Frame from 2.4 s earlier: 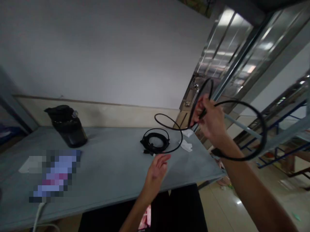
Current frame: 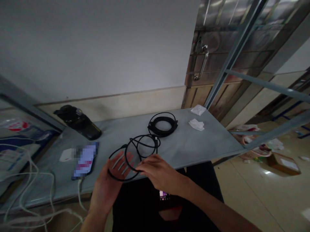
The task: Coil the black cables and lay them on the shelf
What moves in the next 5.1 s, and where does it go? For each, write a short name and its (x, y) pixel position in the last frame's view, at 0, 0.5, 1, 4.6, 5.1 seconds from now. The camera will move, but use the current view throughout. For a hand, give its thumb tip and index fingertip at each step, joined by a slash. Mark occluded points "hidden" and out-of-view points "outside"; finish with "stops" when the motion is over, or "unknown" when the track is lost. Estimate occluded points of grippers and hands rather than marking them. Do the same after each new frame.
black cable: (134, 157) (122, 169) (125, 158) (129, 144) (129, 144)
white tissue: (197, 125) (197, 125) (197, 125) hidden (206, 128)
left hand: (113, 157)/(123, 154) (114, 170)/(117, 167) (116, 158)/(120, 157) unknown
right hand: (144, 173)/(134, 172) (144, 215)/(126, 216) (137, 166)/(127, 166) unknown

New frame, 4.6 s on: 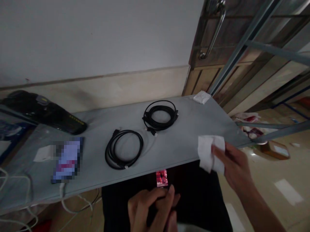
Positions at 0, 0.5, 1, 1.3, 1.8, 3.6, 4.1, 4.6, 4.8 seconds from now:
black cable: (160, 116) (160, 116) (160, 116) (160, 114) (176, 86) (167, 130) (157, 155) (148, 154) (148, 156)
white tissue: hidden (212, 120) (206, 126) stops

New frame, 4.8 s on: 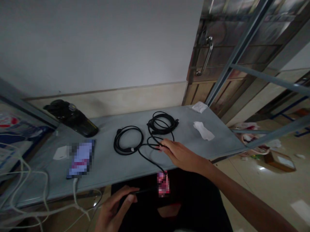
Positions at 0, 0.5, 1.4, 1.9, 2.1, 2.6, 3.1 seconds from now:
black cable: (153, 153) (146, 173) (154, 166) (122, 128) (127, 139) (130, 140) (126, 133)
left hand: (133, 196)/(136, 191) (129, 180)/(133, 179) (145, 165)/(147, 162) (110, 136)/(115, 135) (110, 152)/(119, 147) (129, 156)/(127, 151) (134, 141)/(130, 135)
right hand: (161, 149)/(159, 151) (152, 171)/(151, 171) (158, 185)/(164, 184) (138, 134)/(132, 134) (143, 143)/(137, 143) (162, 129)/(161, 120) (162, 133)/(163, 131)

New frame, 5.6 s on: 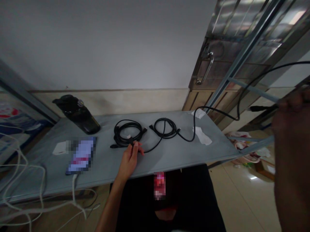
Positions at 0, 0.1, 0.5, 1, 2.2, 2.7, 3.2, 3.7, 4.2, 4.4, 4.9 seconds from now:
black cable: (196, 119) (187, 123) (145, 142) (143, 140) (130, 133) stops
black cable: (165, 128) (165, 128) (165, 128) (165, 128) (165, 128) (165, 128) (167, 134) (160, 147) (164, 142) (168, 140) (196, 140)
left hand: (138, 144)/(141, 149) (138, 144)/(142, 150) (135, 143)/(141, 144) (126, 141)/(138, 142) (134, 145)/(135, 156) (139, 143)/(139, 154) (145, 145)/(143, 154) (148, 150)/(145, 148) (145, 148)/(141, 145) (144, 148)/(141, 145) (142, 147)/(139, 145)

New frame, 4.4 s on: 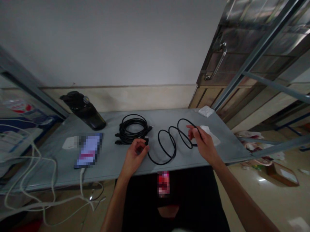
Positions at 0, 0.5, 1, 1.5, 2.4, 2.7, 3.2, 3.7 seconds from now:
black cable: (173, 140) (204, 140) (190, 138) (161, 148) (131, 130) (133, 131) (163, 132) (167, 131)
left hand: (148, 146)/(145, 143) (146, 146)/(143, 143) (147, 146)/(144, 143) (147, 146)/(146, 143) (131, 141)/(136, 146) (131, 140)/(133, 143) (151, 140)/(150, 138) (139, 152)/(137, 149)

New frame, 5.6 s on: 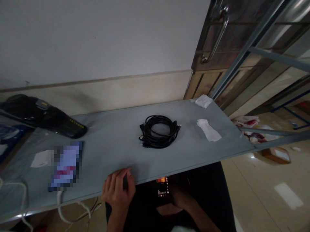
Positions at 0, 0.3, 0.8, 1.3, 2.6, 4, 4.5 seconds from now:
black cable: (159, 131) (159, 131) (159, 131) (166, 127) (165, 125) (147, 163) (161, 163)
left hand: (128, 172)/(130, 170) (129, 172)/(131, 171) (146, 149)/(137, 137) (163, 137)/(158, 123) (150, 146)/(147, 135) (127, 177)/(134, 173) (44, 192)/(55, 176)
right hand: (166, 196)/(159, 192) (166, 197)/(159, 190) (166, 196)/(159, 188) (172, 189)/(168, 187) (167, 131)/(163, 131) (138, 192)/(147, 176) (270, 128)/(260, 142)

